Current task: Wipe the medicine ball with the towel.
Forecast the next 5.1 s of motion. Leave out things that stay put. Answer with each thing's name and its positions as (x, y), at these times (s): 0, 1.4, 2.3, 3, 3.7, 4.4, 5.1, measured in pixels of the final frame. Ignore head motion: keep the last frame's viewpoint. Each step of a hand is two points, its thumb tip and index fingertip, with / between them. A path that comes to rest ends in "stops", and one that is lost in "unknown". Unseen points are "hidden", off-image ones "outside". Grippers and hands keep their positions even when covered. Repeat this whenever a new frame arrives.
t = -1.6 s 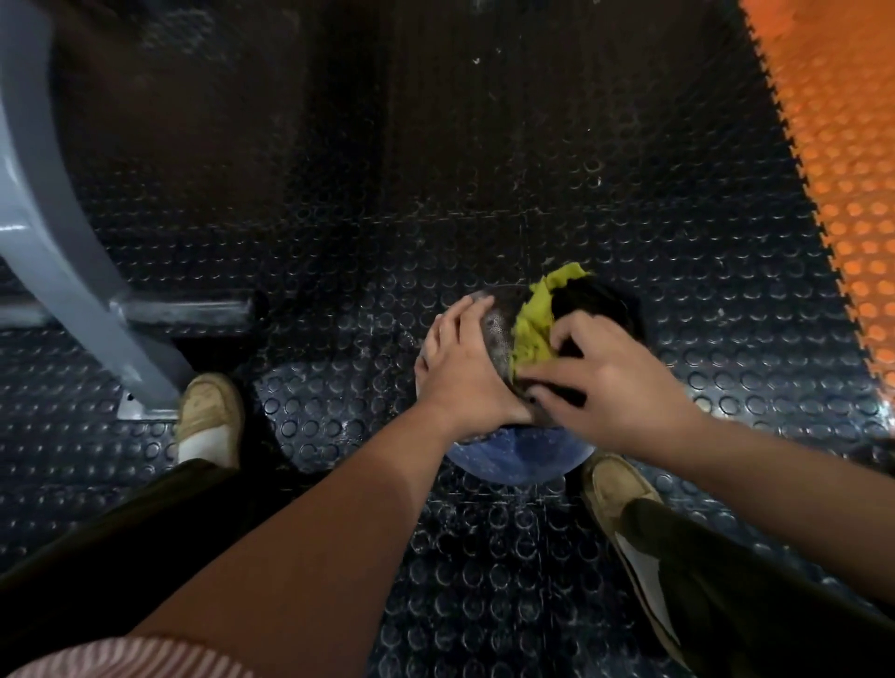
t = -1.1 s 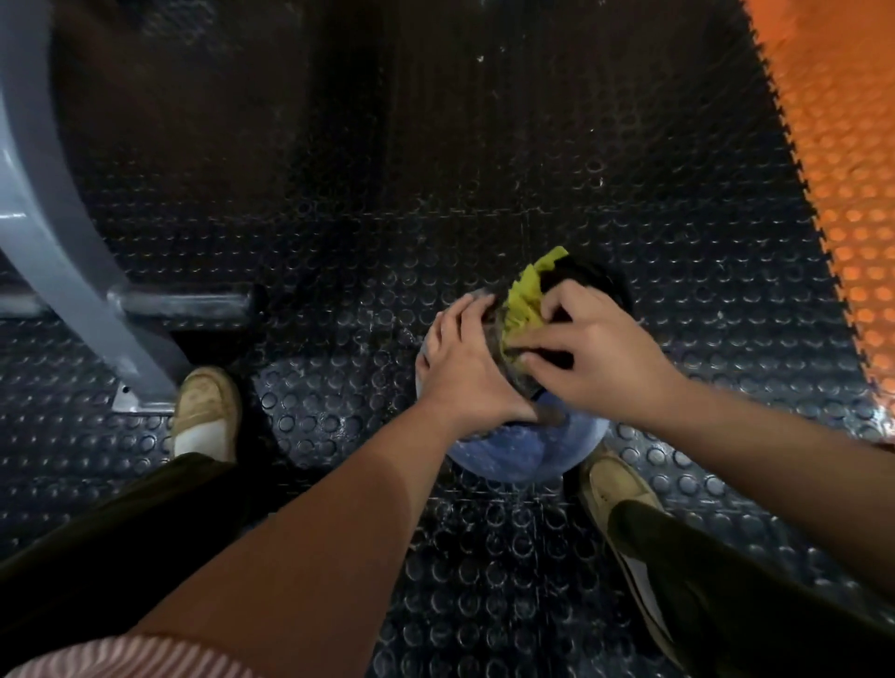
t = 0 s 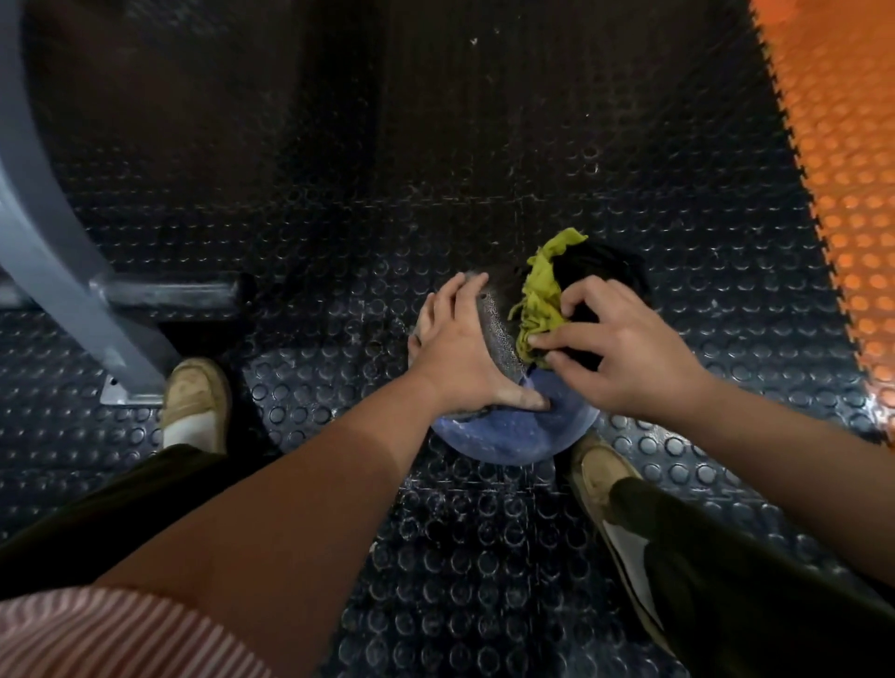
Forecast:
blue and grey medicine ball: (508, 366) (503, 367) (513, 390) (525, 397) (534, 402) (532, 401) (541, 402)
yellow-green and black towel: (568, 289) (551, 305) (563, 309) (548, 300) (590, 328) (578, 339) (593, 333)
left hand: (548, 400)/(487, 270) (537, 400)/(477, 278) (532, 450)/(493, 322) (557, 460)/(484, 306) (577, 473)/(516, 311) (568, 467)/(507, 313) (582, 475)/(525, 316)
right hand: (547, 346)/(536, 338) (526, 368)/(523, 367) (541, 326)/(536, 318) (518, 349)/(528, 348) (558, 394)/(558, 381) (549, 409)/(552, 416) (562, 391)/(564, 393)

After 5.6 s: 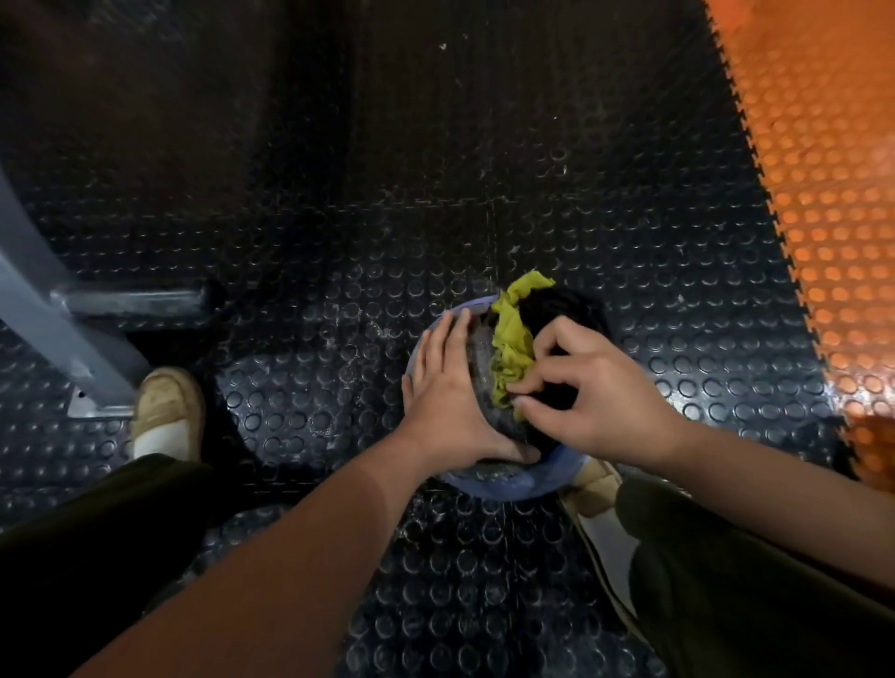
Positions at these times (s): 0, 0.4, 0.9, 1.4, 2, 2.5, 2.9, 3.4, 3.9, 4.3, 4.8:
yellow-green and black towel: (536, 333) (514, 278) (530, 310) (526, 306) (537, 313) (496, 281) (518, 296) (524, 293) (509, 289) (547, 308) (521, 279)
left hand: (538, 452)/(470, 302) (548, 459)/(475, 310) (540, 466)/(481, 314) (541, 467)/(479, 315) (540, 465)/(480, 314) (537, 450)/(476, 308) (538, 453)/(480, 308) (530, 461)/(496, 307) stops
right hand: (514, 399)/(516, 399) (494, 294)/(497, 300) (508, 344)/(514, 343) (502, 346)/(510, 342) (511, 369)/(515, 360) (479, 282)/(481, 274) (495, 323)/(502, 320) (506, 307)/(502, 302) (498, 289)/(512, 298) (518, 366)/(521, 361) (502, 287)/(504, 287)

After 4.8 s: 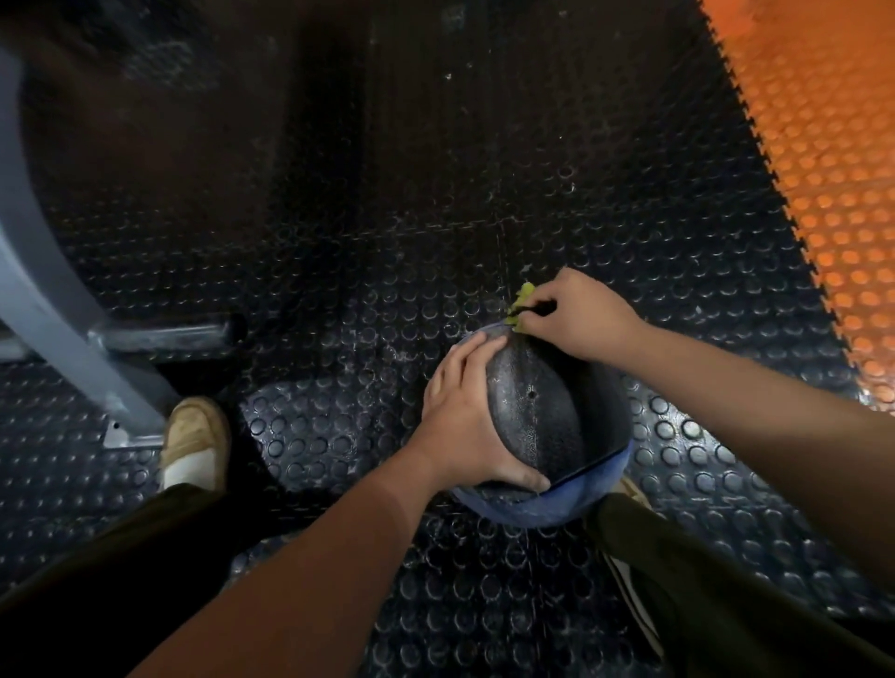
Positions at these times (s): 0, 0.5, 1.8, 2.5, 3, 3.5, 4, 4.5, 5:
blue and grey medicine ball: (530, 424) (534, 411) (526, 419) (529, 420) (492, 441) (461, 454) (451, 449) (418, 469) (406, 481)
yellow-green and black towel: (531, 301) (547, 321) (571, 357) (608, 368) (571, 380) (521, 404) (476, 393) (423, 415) (396, 416)
left hand: (549, 482)/(507, 331) (559, 475)/(509, 324) (550, 489)/(503, 350) (437, 366)/(473, 391) (389, 389)/(442, 405) (382, 393)/(385, 386) (363, 386)/(370, 385) (350, 427)/(338, 409) (356, 442)/(351, 420)
right hand: (513, 310)/(516, 309) (525, 329)/(520, 302) (540, 397)/(558, 406) (564, 348)/(591, 336) (537, 380)/(544, 340) (490, 377)/(508, 387) (432, 353)/(425, 322) (378, 385)/(356, 371) (351, 411)/(341, 402)

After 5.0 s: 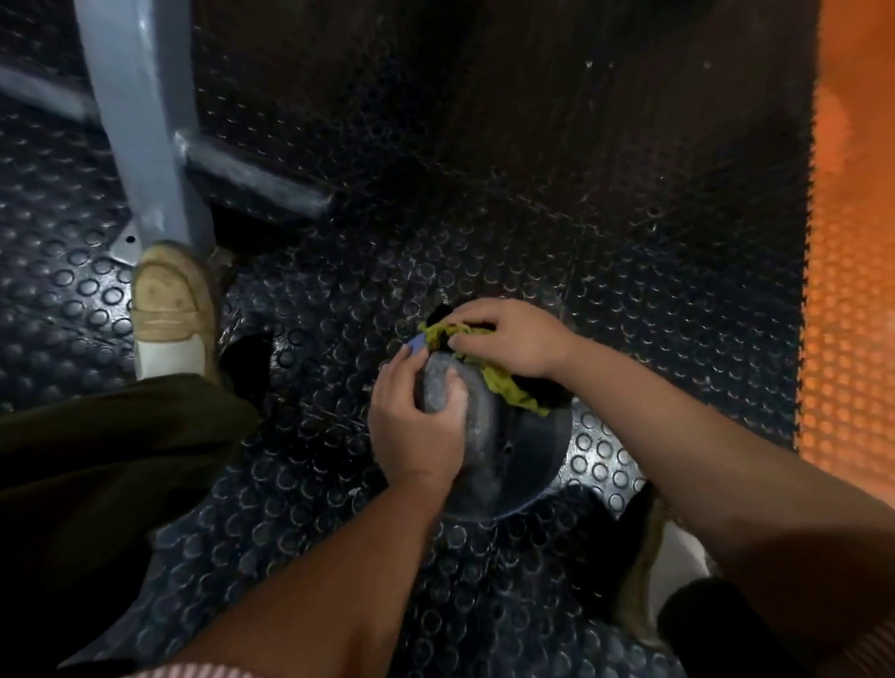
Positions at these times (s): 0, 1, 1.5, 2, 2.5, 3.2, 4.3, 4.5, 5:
blue and grey medicine ball: (475, 422) (478, 431) (495, 414) (507, 406) (495, 406) (485, 396) (485, 386) stops
yellow-green and black towel: (484, 362) (533, 375) (527, 388) (556, 370) (543, 362) (508, 356) (516, 370) (520, 362) (519, 353)
left hand: (455, 370)/(429, 346) (458, 389)/(440, 363) (485, 342)/(482, 324) (503, 328)/(499, 312) (459, 344)/(463, 328) (464, 337)/(460, 319) (458, 302)/(473, 292) (462, 312)/(475, 298) (463, 291)/(469, 285)
right hand: (447, 339)/(432, 326) (519, 323)/(513, 332) (523, 371)/(527, 343) (556, 375)/(549, 344) (543, 309)/(526, 298) (482, 288)/(485, 286) (483, 385)/(502, 345) (521, 340)/(515, 312) (490, 376)/(504, 321)

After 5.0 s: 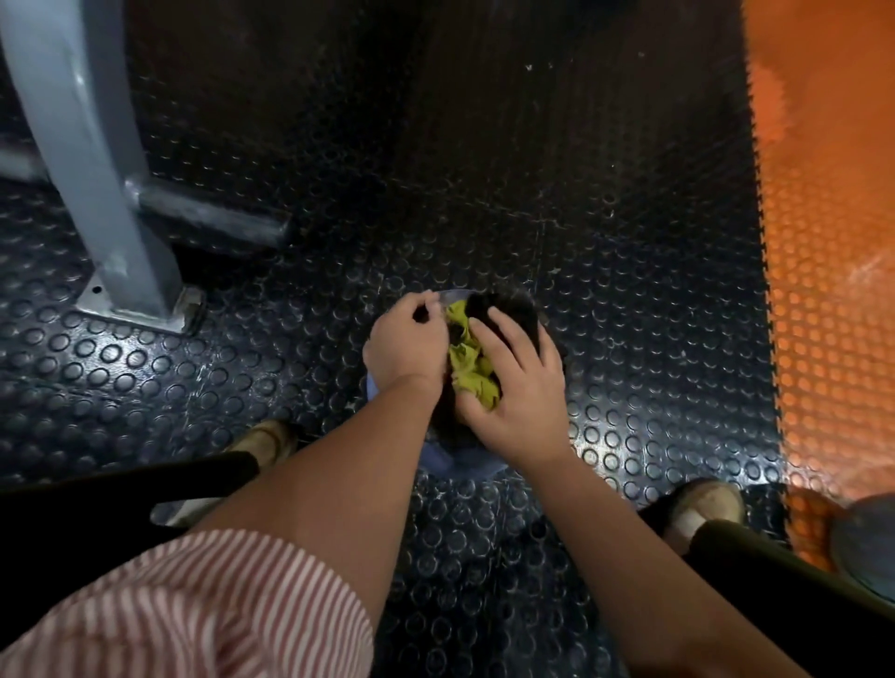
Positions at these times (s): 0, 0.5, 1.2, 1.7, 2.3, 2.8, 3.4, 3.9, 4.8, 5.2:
blue and grey medicine ball: (460, 383) (462, 377) (467, 373) (467, 377) (468, 376) (484, 383) (488, 387) (492, 379) stops
yellow-green and black towel: (484, 350) (480, 318) (485, 298) (486, 351) (466, 314) (501, 301) (504, 347) (491, 292) (490, 283) (504, 327)
left hand: (424, 297)/(431, 290) (427, 309)/(435, 287) (418, 301)/(435, 283) (417, 313)/(428, 289) (413, 304)/(426, 283) (460, 328)/(466, 301) (453, 335)/(466, 304) (455, 339)/(462, 309) (438, 334)/(452, 301) (452, 299)/(473, 284)
right hand: (458, 375)/(466, 320) (464, 330)/(471, 294) (477, 285)/(499, 267) (470, 377)/(480, 327) (458, 321)/(459, 292) (498, 273)/(510, 276) (499, 352)/(501, 324) (493, 273)/(491, 268) (496, 267)/(488, 269) (500, 344)/(496, 293)

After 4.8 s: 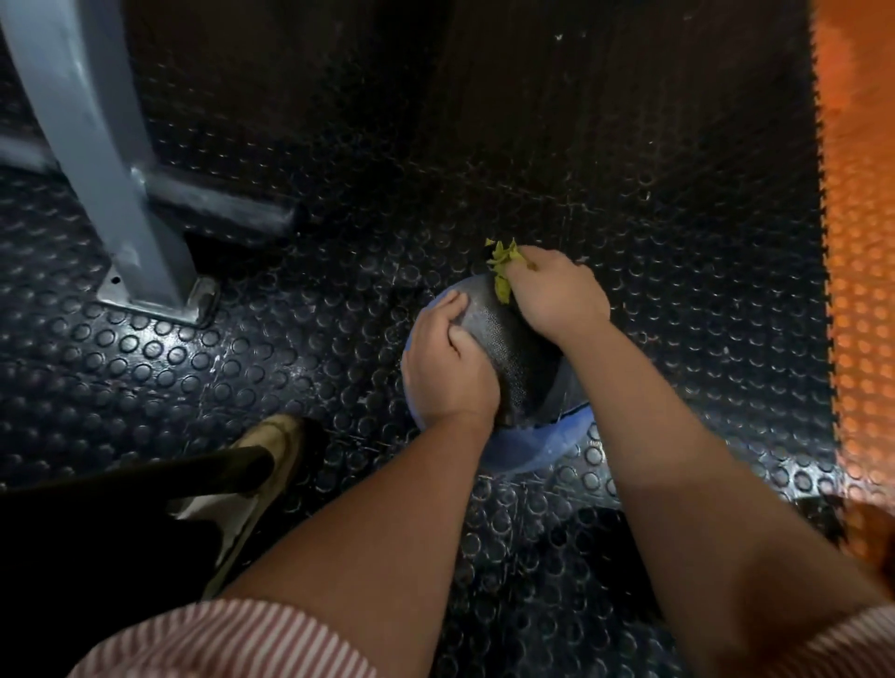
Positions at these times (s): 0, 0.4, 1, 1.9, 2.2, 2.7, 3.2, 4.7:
blue and grey medicine ball: (502, 372) (506, 370) (510, 371) (515, 358) (498, 358) (487, 350) (491, 351) (514, 433)
yellow-green and black towel: (508, 273) (521, 321) (525, 289) (554, 292) (482, 296) (499, 266) (483, 269) (584, 404)
left hand: (448, 328)/(465, 292) (466, 290)/(489, 274) (543, 416)/(481, 276) (533, 394)/(481, 269) (473, 361)/(433, 282) (521, 373)/(426, 272) (522, 381)/(427, 276) (532, 463)/(437, 349)
right hand: (514, 255)/(507, 257) (516, 340)/(513, 284) (530, 281)/(543, 245) (539, 315)/(575, 272) (464, 347)/(458, 297) (502, 270)/(501, 229) (483, 269)/(470, 228) (579, 381)/(614, 371)

